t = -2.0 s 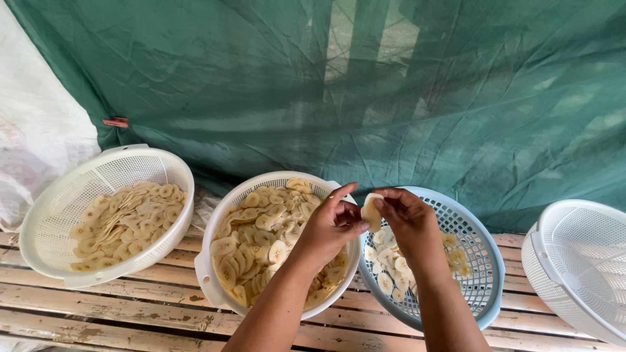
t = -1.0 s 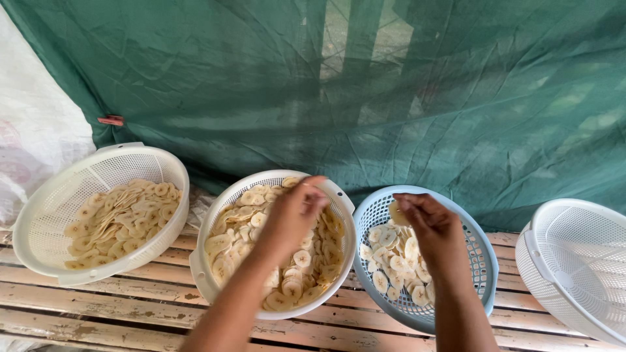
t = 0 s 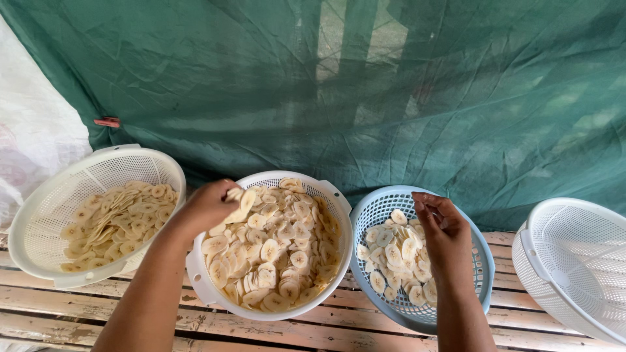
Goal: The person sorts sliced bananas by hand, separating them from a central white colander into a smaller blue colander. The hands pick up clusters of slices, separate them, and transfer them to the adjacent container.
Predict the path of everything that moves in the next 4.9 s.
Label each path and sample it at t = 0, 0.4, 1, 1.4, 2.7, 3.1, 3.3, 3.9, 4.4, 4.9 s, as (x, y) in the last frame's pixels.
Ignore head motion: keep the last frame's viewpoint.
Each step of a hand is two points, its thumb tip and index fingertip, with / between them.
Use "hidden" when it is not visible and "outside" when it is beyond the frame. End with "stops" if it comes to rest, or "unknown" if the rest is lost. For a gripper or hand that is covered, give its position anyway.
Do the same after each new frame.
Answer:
bunch of banana slices: (240, 204) (290, 179) (310, 178) (313, 181) (327, 184) (324, 178) (326, 179) (327, 182) (342, 201) (344, 193)
left hand: (239, 203)/(242, 191) (277, 169)/(284, 169) (294, 177)/(299, 167) (298, 180)/(301, 167) (314, 186)/(314, 170) (311, 184)/(313, 170) (313, 184)/(315, 169) (318, 187)/(321, 171) (340, 201)/(345, 185) (338, 199)/(341, 179)
right hand: (419, 205)/(414, 198) (349, 207)/(346, 187) (378, 206)/(374, 197) (403, 207)/(408, 186) (355, 212)/(355, 190) (394, 204)/(389, 194) (413, 196)/(416, 193) (399, 197)/(394, 190) (358, 203)/(349, 186) (393, 194)/(392, 180)

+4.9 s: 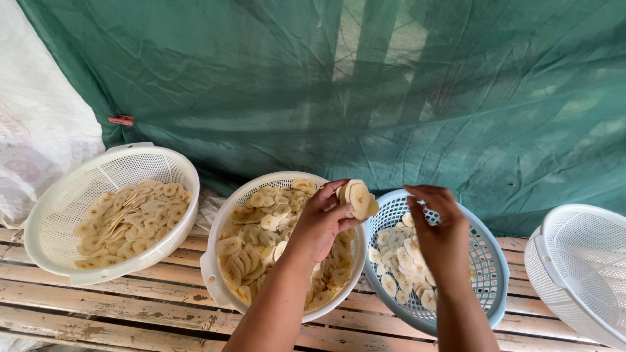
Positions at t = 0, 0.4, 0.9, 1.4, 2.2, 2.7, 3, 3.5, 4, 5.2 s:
bunch of banana slices: (357, 198) (359, 196) (357, 192) (361, 197) (351, 188) (352, 190) (353, 191) (354, 186) (348, 190) (355, 190)
left hand: (351, 204)/(354, 184) (363, 211)/(365, 187) (359, 203)/(356, 180) (369, 212)/(365, 184) (354, 200)/(354, 178) (365, 204)/(362, 182) (356, 197)/(357, 183) (343, 191)/(345, 179) (353, 196)/(352, 182) (348, 193)/(350, 181)
right hand: (408, 201)/(406, 187) (367, 204)/(375, 181) (417, 199)/(410, 184) (367, 199)/(376, 177) (351, 200)/(367, 185) (364, 195)/(372, 187) (373, 195)/(370, 189) (407, 194)/(416, 188) (364, 192)/(366, 185) (384, 193)/(383, 184)

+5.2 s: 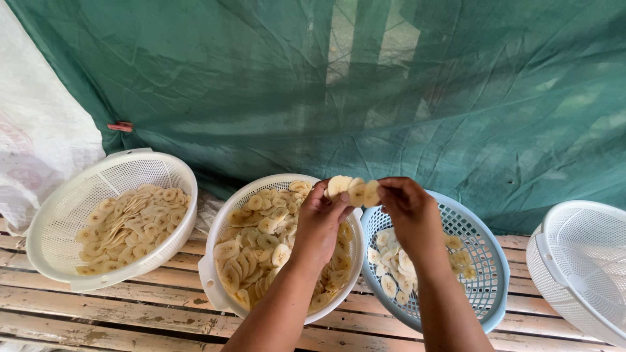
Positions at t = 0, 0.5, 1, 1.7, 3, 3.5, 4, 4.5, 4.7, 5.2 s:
bunch of banana slices: (352, 191) (348, 197) (341, 193) (352, 194) (371, 218) (370, 208) (371, 200) (368, 196) (369, 196) (376, 196)
left hand: (346, 194)/(347, 182) (347, 197)/(344, 186) (339, 195)/(336, 185) (354, 200)/(356, 185) (362, 214)/(381, 202) (361, 215)/(373, 197) (372, 215)/(381, 188) (367, 209)/(374, 185) (362, 209)/(371, 184) (369, 211)/(376, 184)
right hand: (381, 193)/(380, 184) (371, 204)/(372, 188) (407, 201)/(403, 189) (367, 209)/(374, 190) (378, 214)/(374, 203) (422, 191)/(422, 187) (376, 193)/(384, 188) (381, 199)/(384, 185) (395, 201)/(399, 186) (392, 201)/(404, 181)

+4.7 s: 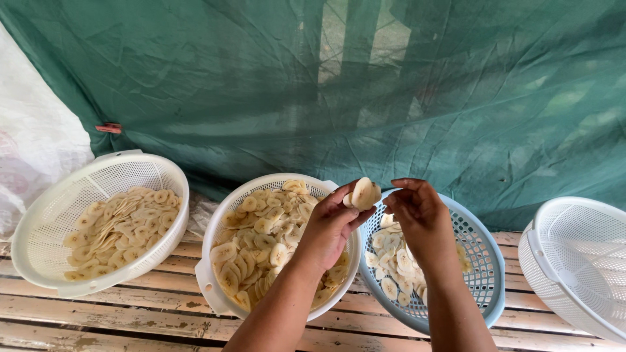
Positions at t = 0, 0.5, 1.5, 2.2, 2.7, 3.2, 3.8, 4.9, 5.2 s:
bunch of banana slices: (363, 195) (370, 194) (363, 192) (371, 198) (368, 196) (354, 190) (352, 206) hidden hidden
left hand: (357, 208)/(365, 182) (364, 209)/(370, 182) (358, 201)/(367, 180) (366, 203)/(372, 189) (364, 201)/(369, 190) (353, 195)/(356, 186) (376, 213)/(373, 201) (288, 197)/(276, 192) (270, 229)/(249, 218)
right hand: (389, 199)/(393, 184) (387, 200)/(398, 179) (415, 198)/(420, 183) (397, 205)/(398, 189) (412, 199)/(416, 183) (411, 200)/(415, 181) (402, 212)/(399, 194) (412, 221)/(413, 216) (415, 218)/(415, 216)

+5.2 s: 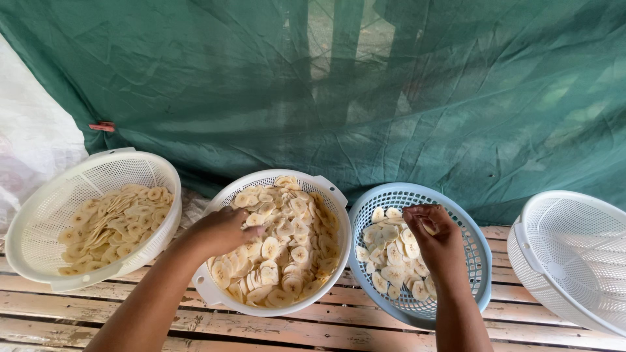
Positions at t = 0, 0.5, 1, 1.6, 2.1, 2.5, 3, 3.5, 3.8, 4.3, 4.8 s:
bunch of banana slices: hidden hidden (268, 230) (268, 200) (348, 214) (350, 221) (351, 221) (348, 220) (351, 225) (352, 230) (344, 215)
left hand: (262, 228)/(242, 217) (260, 234)/(244, 220) (277, 245)/(264, 213) (282, 203)/(272, 183) (348, 214)/(351, 200) (347, 214)/(356, 207) (347, 214)/(354, 206) (348, 216)/(351, 202) (355, 227)/(354, 203) (355, 227)/(354, 207) (342, 222)/(338, 190)
right hand: (407, 216)/(406, 213) (404, 218)/(404, 215) (400, 220)/(398, 218) (397, 224)/(396, 216) (365, 237)/(360, 214) (370, 234)/(362, 219) (371, 230)/(366, 220) (410, 206)/(410, 207) (377, 213)/(372, 206) (388, 199)/(384, 191) (369, 229)/(366, 210)

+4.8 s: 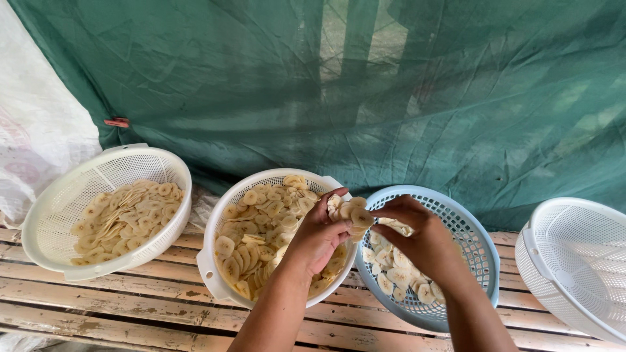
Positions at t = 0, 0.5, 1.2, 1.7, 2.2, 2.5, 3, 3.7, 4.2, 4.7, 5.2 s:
bunch of banana slices: (352, 215) (351, 217) (351, 217) (352, 218) (351, 221) (352, 220) (355, 221) (358, 223) (357, 223) (356, 225) (354, 228)
left hand: (350, 222)/(346, 190) (353, 222)/(347, 189) (355, 223)/(349, 189) (355, 225)/(348, 190) (355, 224)/(349, 192) (354, 225)/(349, 192) (362, 222)/(353, 192) (365, 226)/(355, 192) (363, 223)/(355, 190) (359, 221)/(355, 194) (362, 229)/(355, 195)
right hand: (377, 229)/(374, 211) (400, 205)/(395, 205) (370, 226)/(367, 214) (372, 227)/(368, 215) (372, 230)/(365, 217) (376, 226)/(372, 216) (385, 223)/(384, 213) (401, 223)/(399, 205) (414, 208)/(414, 200) (410, 203)/(404, 203) (393, 214)/(388, 211)

